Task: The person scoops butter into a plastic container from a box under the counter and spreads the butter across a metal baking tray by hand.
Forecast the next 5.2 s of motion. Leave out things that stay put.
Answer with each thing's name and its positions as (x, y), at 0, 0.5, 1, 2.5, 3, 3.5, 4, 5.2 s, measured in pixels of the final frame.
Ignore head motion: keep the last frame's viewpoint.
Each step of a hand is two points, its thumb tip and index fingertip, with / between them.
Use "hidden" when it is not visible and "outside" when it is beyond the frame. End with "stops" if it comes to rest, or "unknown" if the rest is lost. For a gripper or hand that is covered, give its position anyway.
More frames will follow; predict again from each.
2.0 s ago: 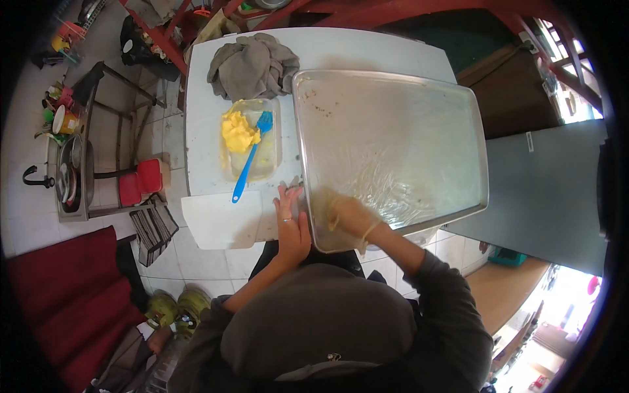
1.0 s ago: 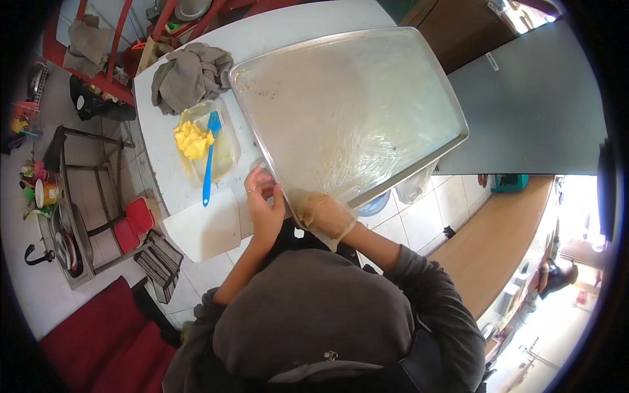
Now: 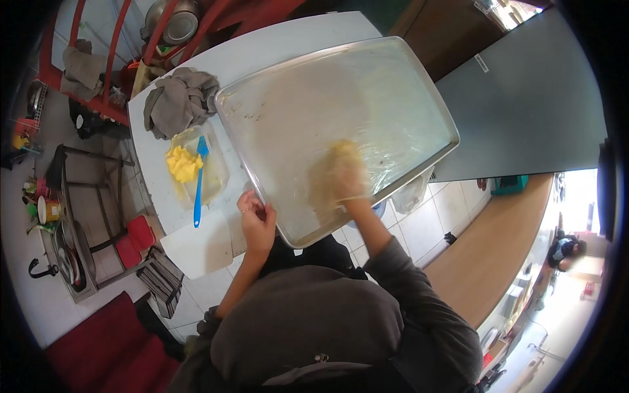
left hand: (270, 205)/(252, 191) (268, 204)/(251, 192) (255, 186)/(241, 177) (255, 185)/(244, 178) (253, 185)/(239, 176) (255, 183)/(241, 174) (325, 216)/(309, 198) (326, 240)/(319, 230)
right hand: (331, 172)/(336, 157) (355, 152)/(357, 146) (356, 115)/(358, 105) (376, 129)/(369, 113) (352, 191)/(353, 182) (406, 141)/(410, 135) (333, 144)/(326, 135) (315, 143)/(287, 134)

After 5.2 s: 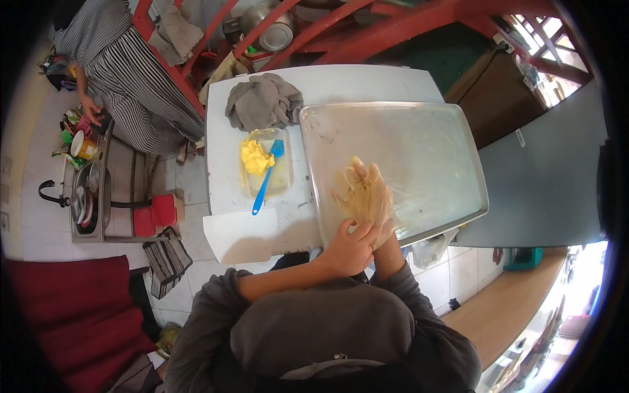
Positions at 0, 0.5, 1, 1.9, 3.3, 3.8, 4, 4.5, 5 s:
left hand: (372, 256)/(368, 246) (324, 201)/(314, 184) (321, 201)/(313, 187) (320, 202)/(315, 189) (320, 201)/(314, 189) (320, 201)/(314, 189) (319, 202)/(315, 191) (317, 210)/(315, 199) (318, 207)/(306, 191)
right hand: (385, 173)/(363, 161) (374, 150)/(376, 137) (360, 148)/(356, 133) (393, 204)/(397, 188) (392, 140)/(394, 133) (349, 134)/(343, 119) (308, 130)/(304, 115) (435, 118)/(435, 108) (386, 120)/(391, 109)

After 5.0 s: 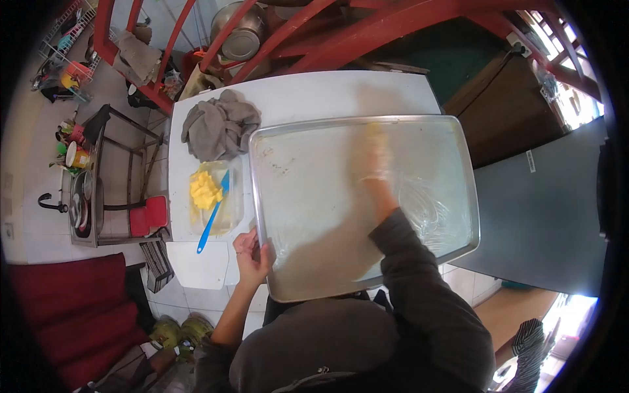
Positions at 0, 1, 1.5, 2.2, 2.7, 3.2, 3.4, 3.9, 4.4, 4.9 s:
large metal baking tray: (364, 201) (371, 204) (371, 204) (370, 211) (371, 211) stops
right hand: (360, 140)/(368, 126) (391, 166)/(395, 148) (338, 180)/(335, 165) (312, 204)/(312, 183) (425, 197)/(426, 178) (320, 225)/(320, 207) (285, 244)/(280, 222) (455, 204)/(463, 191) (293, 268)/(288, 246) (446, 224)/(456, 207)

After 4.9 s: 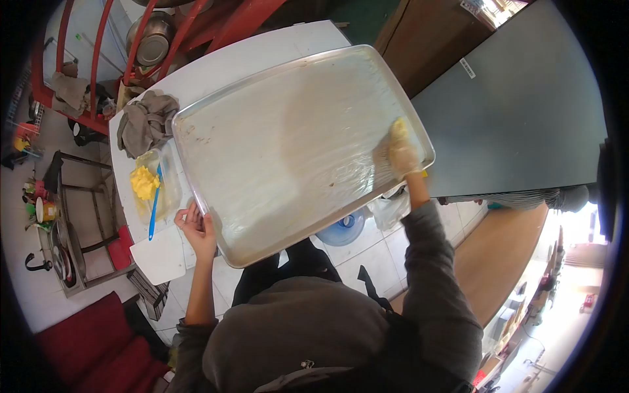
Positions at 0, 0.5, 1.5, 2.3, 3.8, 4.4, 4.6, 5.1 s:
large metal baking tray: (302, 150) (300, 154) (295, 157) (287, 158) (300, 152) (295, 156) (300, 154) (301, 152)
right hand: (388, 145)/(392, 124) (244, 234)/(238, 217) (237, 252)/(240, 247) (314, 197)/(319, 193) (392, 167)/(393, 159) (237, 253)/(229, 235) (302, 210)/(298, 190) (365, 167)/(367, 146)

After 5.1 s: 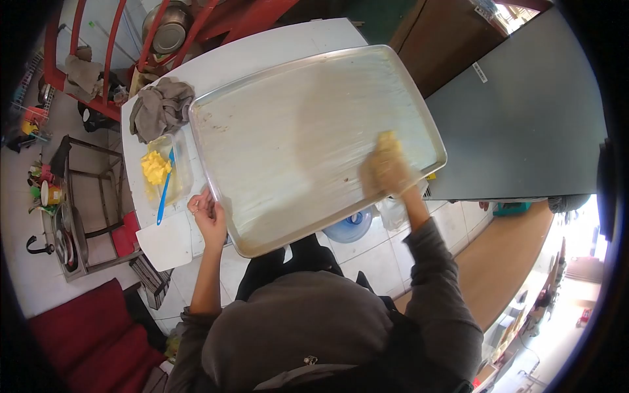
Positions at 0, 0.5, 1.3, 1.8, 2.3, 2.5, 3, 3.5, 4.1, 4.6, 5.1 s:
large metal baking tray: (316, 144) (314, 144) (308, 143) (311, 137) (308, 137) (308, 137) (311, 133) (313, 131) (312, 125) (311, 124) (270, 136)
right hand: (377, 163)/(380, 142) (285, 193)/(275, 171) (241, 204)/(231, 186) (411, 115)/(409, 102) (224, 182)/(218, 165) (277, 154)/(271, 133) (373, 100)/(372, 83) (259, 122)/(252, 108) (320, 88)/(318, 71) (270, 97)/(259, 90) (362, 54)/(353, 44)

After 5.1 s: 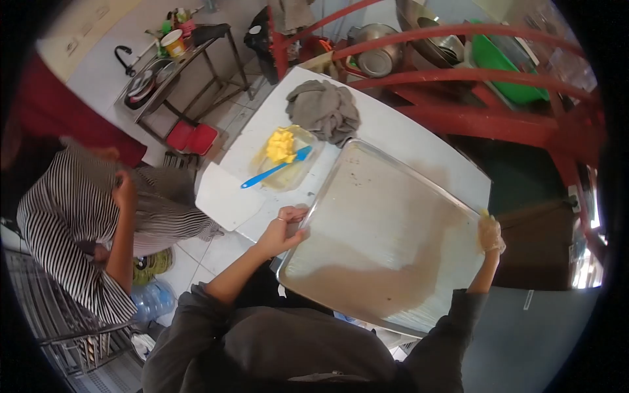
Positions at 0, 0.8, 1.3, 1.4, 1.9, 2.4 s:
large metal baking tray: (388, 236) (347, 245) (347, 245) (347, 245) (347, 245) (385, 260)
left hand: (302, 232)/(301, 215) (272, 161)/(266, 158) (260, 138)/(260, 135) (259, 138)/(260, 134) (194, 256)/(202, 247) (210, 259)/(221, 256)
right hand: (478, 223)/(479, 210) (276, 156)/(276, 151) (263, 160)/(270, 158) (260, 164)/(265, 159) (369, 289)/(385, 287) (386, 316)/(384, 318)

